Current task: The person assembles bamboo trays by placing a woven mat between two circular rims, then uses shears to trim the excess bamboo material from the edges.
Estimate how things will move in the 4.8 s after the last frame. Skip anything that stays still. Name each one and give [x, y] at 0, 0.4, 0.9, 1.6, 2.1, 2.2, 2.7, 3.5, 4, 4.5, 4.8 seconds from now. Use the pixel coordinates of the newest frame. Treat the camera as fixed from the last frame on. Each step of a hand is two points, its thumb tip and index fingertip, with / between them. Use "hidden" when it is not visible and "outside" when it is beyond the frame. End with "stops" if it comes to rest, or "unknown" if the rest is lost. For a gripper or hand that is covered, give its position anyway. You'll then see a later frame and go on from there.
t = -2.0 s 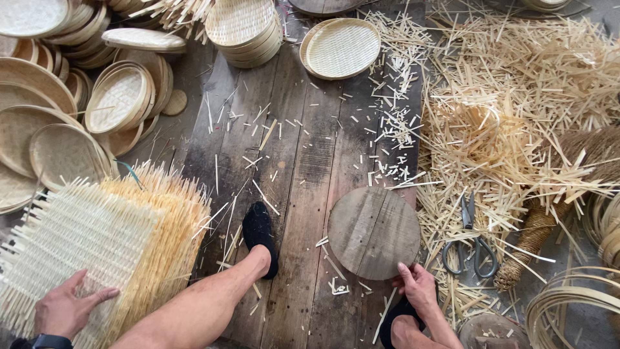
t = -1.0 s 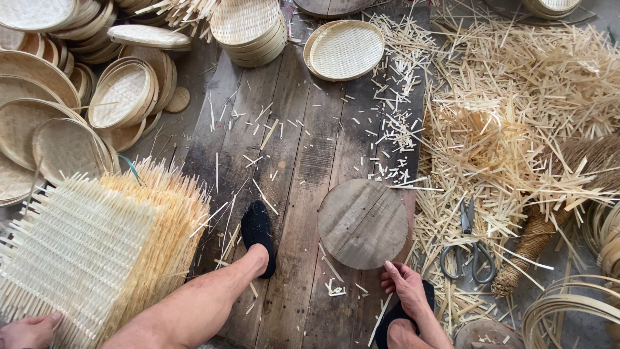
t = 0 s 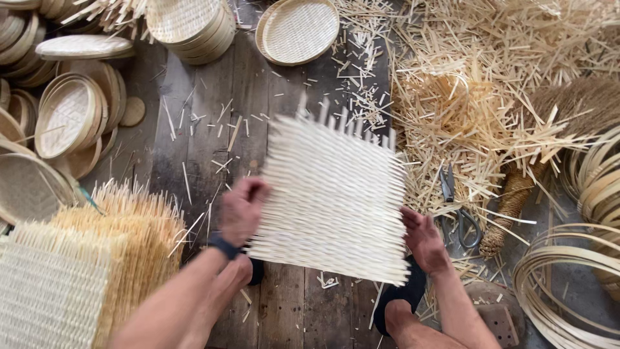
woven bamboo mat: [329, 199] [348, 208] [347, 210] [350, 205] [349, 201] [350, 199] [349, 200] [352, 198] [356, 211] stops
bamboo rim hoop: hidden hidden hidden hidden hidden hidden hidden outside [437, 188] [355, 243] [384, 331]
right hand: [420, 216]/[400, 211] [388, 209]/[391, 201] [389, 211]/[393, 202] [396, 210]/[404, 204] [439, 239]/[440, 235] [451, 253]/[450, 249] [504, 289]/[503, 287] outside [508, 237]/[548, 200] [376, 254]/[364, 233] [349, 261]/[343, 253]

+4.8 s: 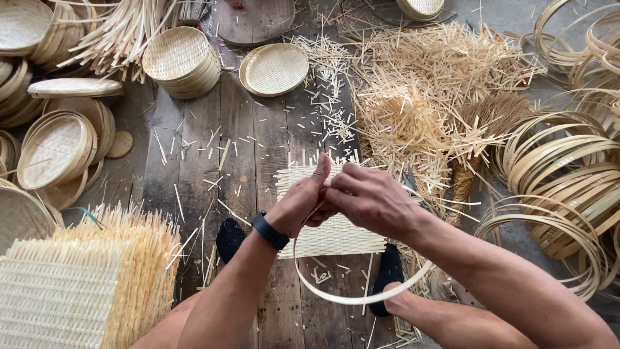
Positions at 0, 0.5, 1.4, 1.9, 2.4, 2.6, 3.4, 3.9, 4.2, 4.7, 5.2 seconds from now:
woven bamboo mat: [329, 223] [329, 223] [329, 223] [329, 223] [329, 223] [329, 223] [329, 223] [329, 223] [329, 223] [328, 182] [329, 183]
bamboo rim hoop: [363, 247] [358, 227] [331, 188] [322, 184] [324, 202] [324, 200] [324, 200] [325, 201] [325, 200] [330, 193] [329, 190]
left hand: [317, 155]/[321, 201] [297, 163]/[309, 188] [276, 153]/[275, 170] [270, 157]/[277, 166] [286, 207]/[281, 201] [285, 205]/[281, 200] [286, 204]/[282, 203] [287, 204]/[282, 204] [286, 204]/[281, 203] [312, 170]/[306, 160] [322, 156]/[322, 154]
right hand: [332, 197]/[327, 190] [339, 174]/[343, 165] [387, 154]/[378, 174] [375, 171]/[370, 174] [361, 195]/[366, 192] [363, 195]/[366, 192] [363, 194]/[365, 193] [363, 194]/[366, 192] [364, 195]/[367, 192] [318, 227]/[320, 189] [316, 229]/[314, 197]

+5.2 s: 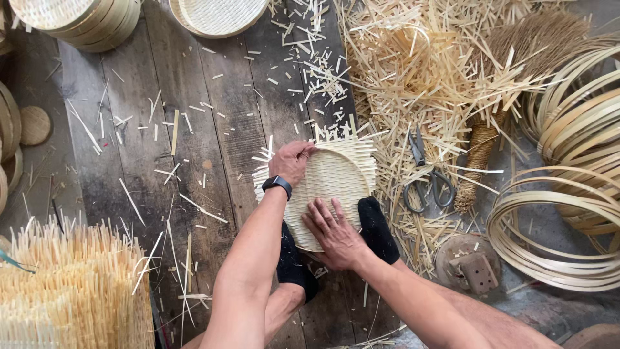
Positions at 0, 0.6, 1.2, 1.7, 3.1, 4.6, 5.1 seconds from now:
round wooden mold with block base: hidden hidden hidden hidden [313, 216] [314, 212] [321, 193]
woven bamboo mat: [325, 189] [320, 199] [319, 200] [318, 202] [307, 207] [313, 215] [317, 196]
bamboo rim hoop: [325, 199] [322, 197] [320, 198] [319, 202] [313, 220] [314, 216] [321, 197]
metal shears: [425, 174] [425, 174] [425, 174] [425, 174] [425, 174] [444, 124] [420, 194]
left hand: [313, 149]/[313, 144] [314, 147]/[316, 145] [317, 144]/[306, 153] [293, 149]/[287, 161] [306, 251]/[310, 250] [337, 231]/[307, 186] [341, 215]/[323, 173]
right hand: [313, 251]/[307, 213] [324, 164]/[322, 149] [343, 150]/[347, 157] [348, 149]/[350, 167] [454, 230]/[461, 221] [455, 130]/[463, 131] [408, 205]/[421, 210]

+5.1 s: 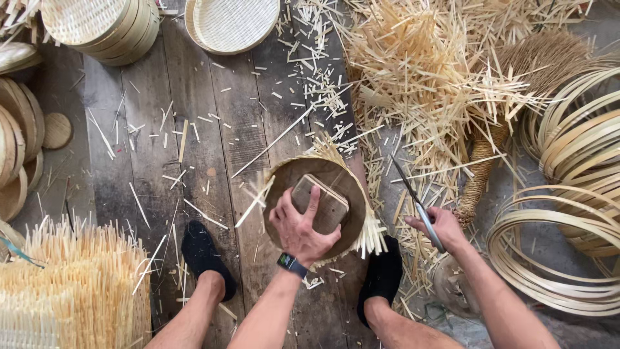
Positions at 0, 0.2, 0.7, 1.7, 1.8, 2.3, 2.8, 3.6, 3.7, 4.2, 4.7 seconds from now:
round wooden mold with block base: [316, 206] [318, 213] [322, 218] [326, 220] [325, 219] [321, 217] [323, 219] [323, 220] [323, 220] [324, 224] [324, 225]
woven bamboo mat: [316, 208] [319, 215] [323, 219] [326, 222] [325, 221] [321, 220] [323, 222] stops
bamboo rim hoop: [316, 209] [318, 217] [322, 221] [326, 221] [325, 219] [321, 219] [323, 221] [323, 222] stops
metal shears: [420, 208] [408, 216] [385, 214] [373, 198] [373, 195] [375, 205] [374, 202] [381, 211] [381, 207] [380, 203] [379, 202]
left hand: [336, 228]/[317, 187] [337, 229]/[322, 186] [342, 236]/[329, 195] [334, 249]/[342, 203] [332, 250]/[340, 202] [348, 224]/[299, 191] [349, 231]/[310, 188] [351, 231]/[312, 188] [351, 232]/[314, 188] [344, 244]/[326, 192] [338, 253]/[334, 198]
right hand: [406, 219]/[421, 225] [399, 223]/[413, 229] [385, 227]/[402, 213] [383, 207]/[398, 197] [384, 207]/[395, 197] [382, 213]/[396, 207] [384, 208]/[396, 202] [388, 219]/[401, 217] [388, 217]/[403, 210] [388, 211]/[404, 204] [387, 208]/[400, 201]

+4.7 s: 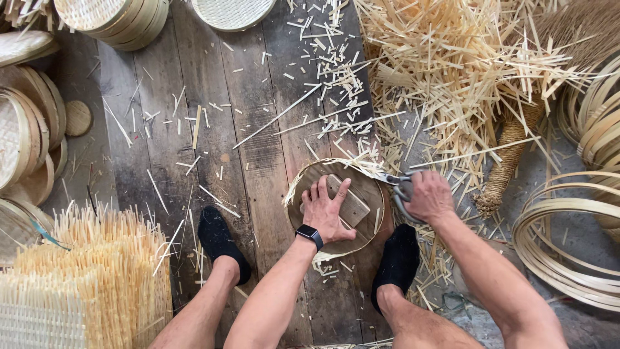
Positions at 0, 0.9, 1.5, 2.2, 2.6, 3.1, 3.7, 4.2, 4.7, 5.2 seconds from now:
metal shears: [395, 183] [398, 182] [386, 177] [401, 184] [397, 183] [396, 183] [398, 184] [396, 184] [396, 185] [396, 170]
left hand: [350, 234]/[348, 179] [363, 213]/[311, 178] [355, 232]/[338, 174] [362, 210]/[317, 173] [365, 218]/[332, 173] [357, 227]/[343, 175] [366, 212]/[328, 171] [368, 216]/[334, 172] [363, 234]/[347, 180] [359, 238]/[355, 184]

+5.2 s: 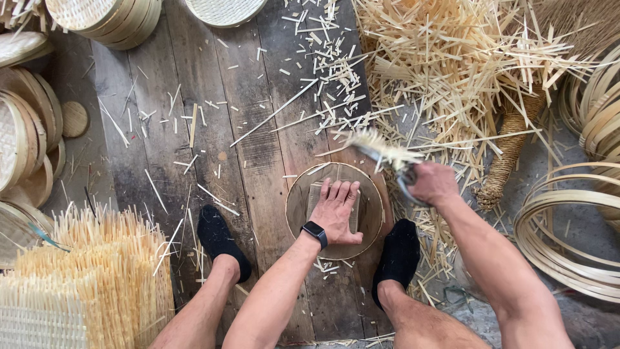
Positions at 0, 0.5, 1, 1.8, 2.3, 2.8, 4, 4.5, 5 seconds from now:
round wooden mold with block base: [335, 210] [336, 211] [336, 215] [335, 219] [335, 220] [329, 200] [348, 191] stops
bamboo rim hoop: [335, 210] [336, 211] [337, 215] [335, 219] [335, 221] [329, 201] [344, 176] stops
metal shears: [395, 167] [436, 165] stops
left hand: [359, 236]/[354, 182] [341, 168]/[336, 160] [351, 167]/[343, 165] [293, 202]/[289, 198] [297, 240]/[301, 241] [297, 228]/[301, 228] [318, 214]/[311, 191] [308, 192]/[309, 170] [309, 190]/[312, 168]
right hand: [405, 179]/[420, 182] [407, 190]/[420, 178] [379, 195]/[384, 196] [376, 211]/[386, 208] [377, 214]/[385, 215] [374, 208]/[373, 208] [364, 183]/[349, 182] [353, 185]/[341, 179] [349, 193]/[343, 180]

